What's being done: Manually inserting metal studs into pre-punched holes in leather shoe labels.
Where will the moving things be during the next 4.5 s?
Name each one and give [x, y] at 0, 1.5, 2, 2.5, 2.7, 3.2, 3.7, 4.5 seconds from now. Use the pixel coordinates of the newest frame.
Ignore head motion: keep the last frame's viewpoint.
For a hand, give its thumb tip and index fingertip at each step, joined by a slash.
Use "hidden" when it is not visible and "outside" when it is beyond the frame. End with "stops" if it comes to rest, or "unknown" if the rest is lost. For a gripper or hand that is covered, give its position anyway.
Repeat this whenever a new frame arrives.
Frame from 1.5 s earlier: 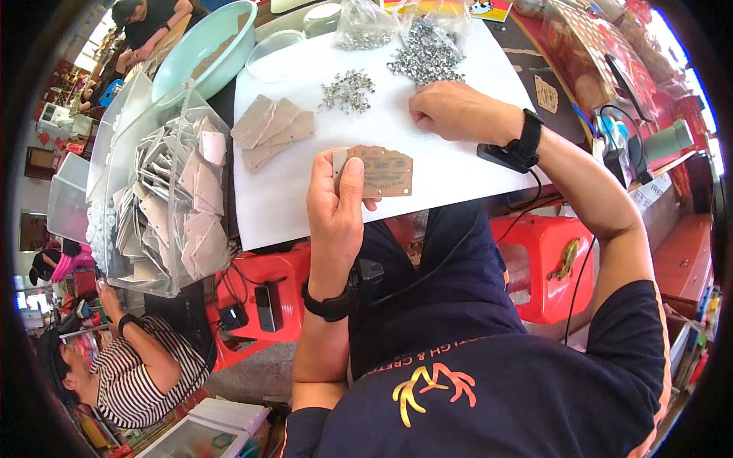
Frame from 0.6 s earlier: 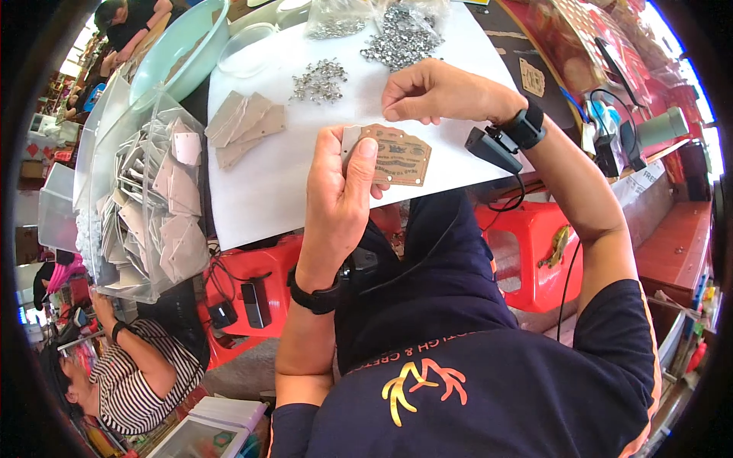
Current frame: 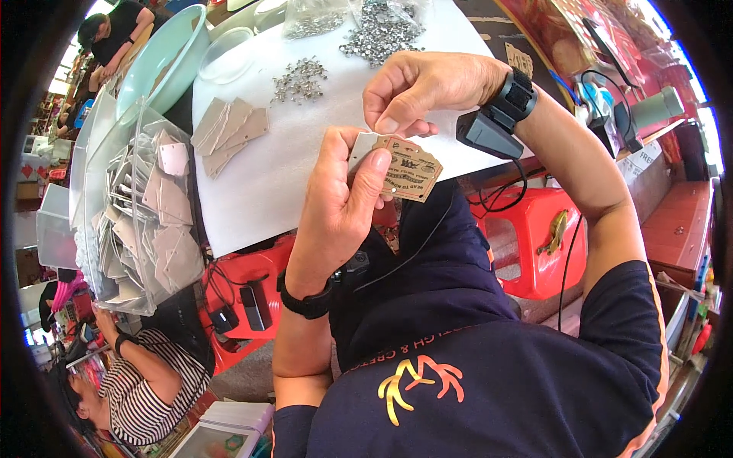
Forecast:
brown printed leather label with grey backing: [396, 167] [385, 158] [384, 154] [379, 149] [383, 150] [378, 146] [381, 146] [375, 140]
small metal stud post: [374, 131] hidden hidden hidden hidden hidden [362, 113] hidden
left hand: [384, 154]/[379, 146] [372, 142]/[365, 139] [354, 133]/[365, 133] [345, 127]/[356, 130] [347, 128]/[358, 130] [333, 122]/[354, 124] [338, 125]/[353, 124] [346, 132]/[350, 120]
right hand: [382, 130]/[383, 136] [394, 140]/[378, 136] [383, 133]/[371, 133] [377, 135]/[365, 127] [377, 128]/[364, 123] [376, 122]/[361, 123] stops

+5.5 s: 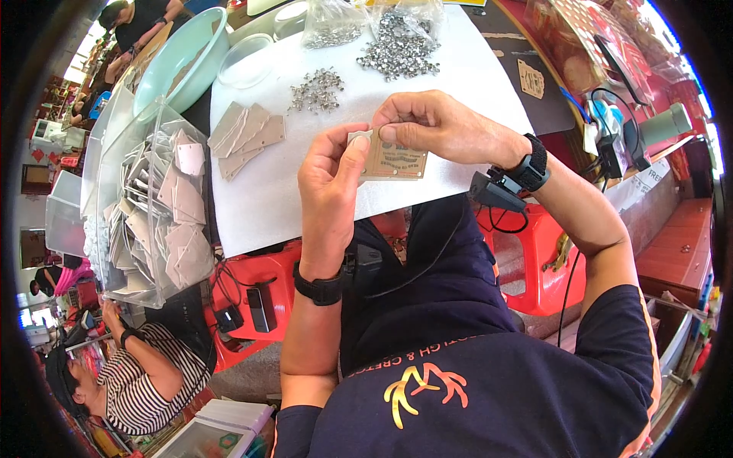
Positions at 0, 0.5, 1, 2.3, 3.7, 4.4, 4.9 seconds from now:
brown printed leather label with grey backing: [389, 155] [385, 151] [388, 151] [383, 147] [377, 143] stops
left hand: [358, 140]/[364, 131] [352, 137]/[355, 131] [351, 135]/[360, 130] [342, 135]/[346, 126] [340, 125]/[355, 122] [340, 128]/[356, 123] [339, 133]/[355, 127]
right hand: [384, 137]/[377, 137] [380, 130]/[372, 130] [384, 128]/[376, 126] [383, 124]/[371, 120] [380, 123]/[376, 110] [385, 122]/[380, 111] [390, 124]/[382, 115]

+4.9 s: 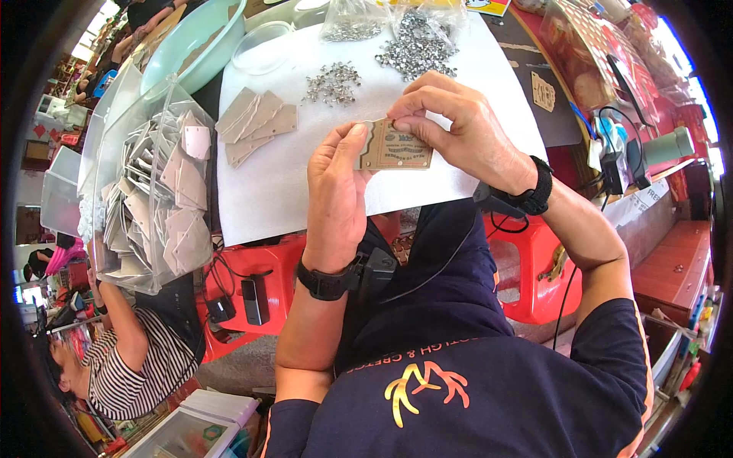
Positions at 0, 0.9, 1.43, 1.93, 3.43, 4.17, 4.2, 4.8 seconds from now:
brown printed leather label with grey backing: [393, 145] [391, 148] [386, 149] [367, 157] [350, 167] [369, 160] [372, 160] [376, 159]
left hand: [356, 127]/[372, 123] [365, 134]/[374, 122] [364, 136]/[367, 119] [343, 143]/[348, 128] [332, 154]/[335, 140] [354, 144]/[356, 131] [355, 144]/[356, 132] [365, 144]/[364, 128]
right hand: [408, 123]/[400, 113] [401, 127]/[394, 118] [393, 127]/[394, 128] [370, 138]/[378, 147] [466, 101]/[470, 97] [440, 118]/[446, 112] [426, 127]/[433, 118] [389, 142]/[392, 132]

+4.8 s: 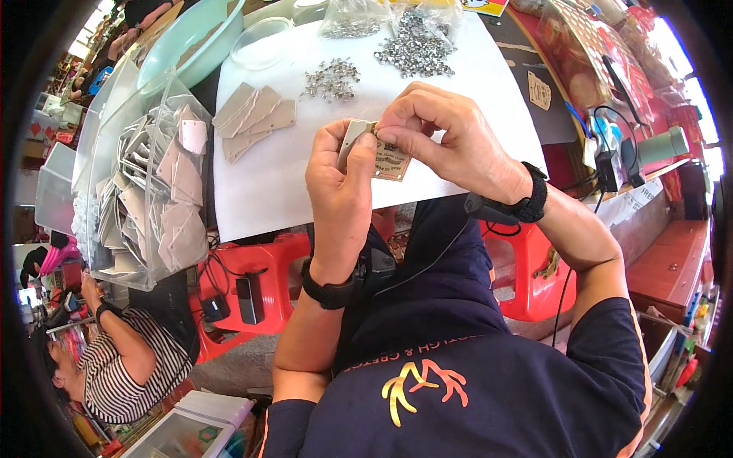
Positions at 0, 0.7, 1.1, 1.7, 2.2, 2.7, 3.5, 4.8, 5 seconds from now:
brown printed leather label with grey backing: [377, 152] [376, 155] [384, 156] [370, 148] [348, 147] [320, 163] [322, 162] [354, 147] [361, 146]
round silver stud cap: [374, 131] hidden hidden [355, 124] [334, 121] [302, 141] [304, 141] [342, 118] [351, 117]
left hand: [366, 137]/[365, 122] [367, 142]/[364, 131] [377, 145]/[372, 132] [344, 136]/[340, 123] [346, 147]/[350, 122] [317, 159]/[319, 142] [319, 157]/[324, 147] [356, 144]/[357, 122] [363, 145]/[365, 124]
right hand: [390, 136]/[393, 126] [388, 138]/[385, 125] [390, 141]/[394, 130] [403, 136]/[393, 137] [389, 149]/[385, 159] [374, 88]/[375, 89] [328, 96]/[327, 92] [400, 107]/[408, 106] [395, 116]/[399, 116]

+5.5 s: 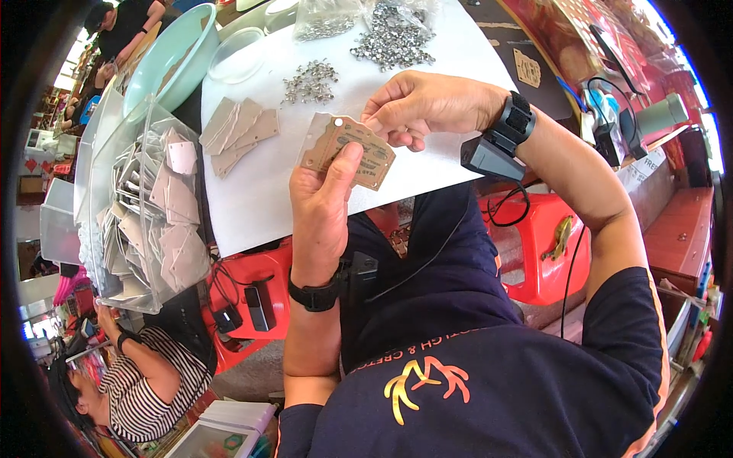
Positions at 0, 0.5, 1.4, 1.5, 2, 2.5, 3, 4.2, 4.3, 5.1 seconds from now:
brown printed leather label with grey backing: [348, 151] [347, 153] [340, 149] [340, 149] [338, 148] [334, 148] [327, 148] stops
round silver stud cap: [338, 123] [338, 124] [333, 123] [334, 124] [329, 121] [328, 118] [321, 122] stops
left hand: [352, 150]/[352, 128] [350, 149]/[356, 131] [347, 144]/[350, 131] [346, 145]/[349, 134] [343, 144]/[340, 123] [341, 141]/[340, 121] [333, 143]/[331, 126] [333, 145]/[332, 127] stops
right hand: [370, 126]/[366, 141] [369, 128]/[367, 140] [368, 136]/[365, 142] [369, 136]/[366, 142] [364, 128]/[367, 131] [366, 147]/[377, 157] [437, 50]/[442, 55] [416, 87]/[415, 95] [412, 87]/[412, 97] [421, 105]/[420, 100]

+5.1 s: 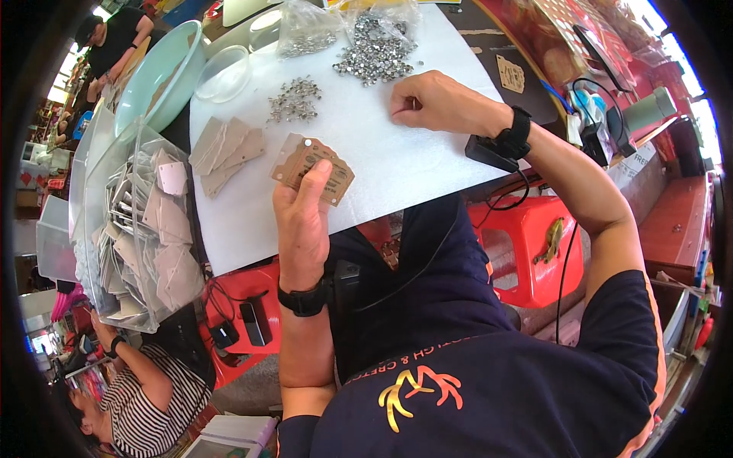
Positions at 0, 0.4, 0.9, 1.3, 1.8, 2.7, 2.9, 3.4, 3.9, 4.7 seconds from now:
brown printed leather label with grey backing: [314, 169] [314, 170] [327, 163] [326, 160] [323, 163] [326, 164] [328, 164] [335, 166] [356, 149] [341, 152]
round silver stud cap: [308, 142] [309, 142] [322, 134] [322, 132] [321, 136] [325, 138] [327, 137] [337, 139] [353, 121] [344, 120]
round silver stud cap: hidden hidden [378, 117] [355, 146] [347, 150] hidden hidden hidden hidden [368, 143]
left hand: [321, 164]/[322, 147] [322, 163]/[322, 148] [336, 158]/[337, 141] [338, 155]/[337, 136] [334, 156]/[340, 141] [342, 161]/[342, 142] [344, 160]/[344, 145] [351, 160]/[359, 153] [357, 160]/[356, 145] [342, 157]/[350, 134]
right hand: [405, 118]/[404, 113] [403, 116]/[405, 112] [385, 115]/[382, 123] [364, 146]/[365, 149] [359, 154]/[363, 148] [360, 154]/[363, 148] [359, 153]/[357, 144] [366, 157]/[364, 155] [384, 138]/[380, 140] [377, 140]/[363, 144]

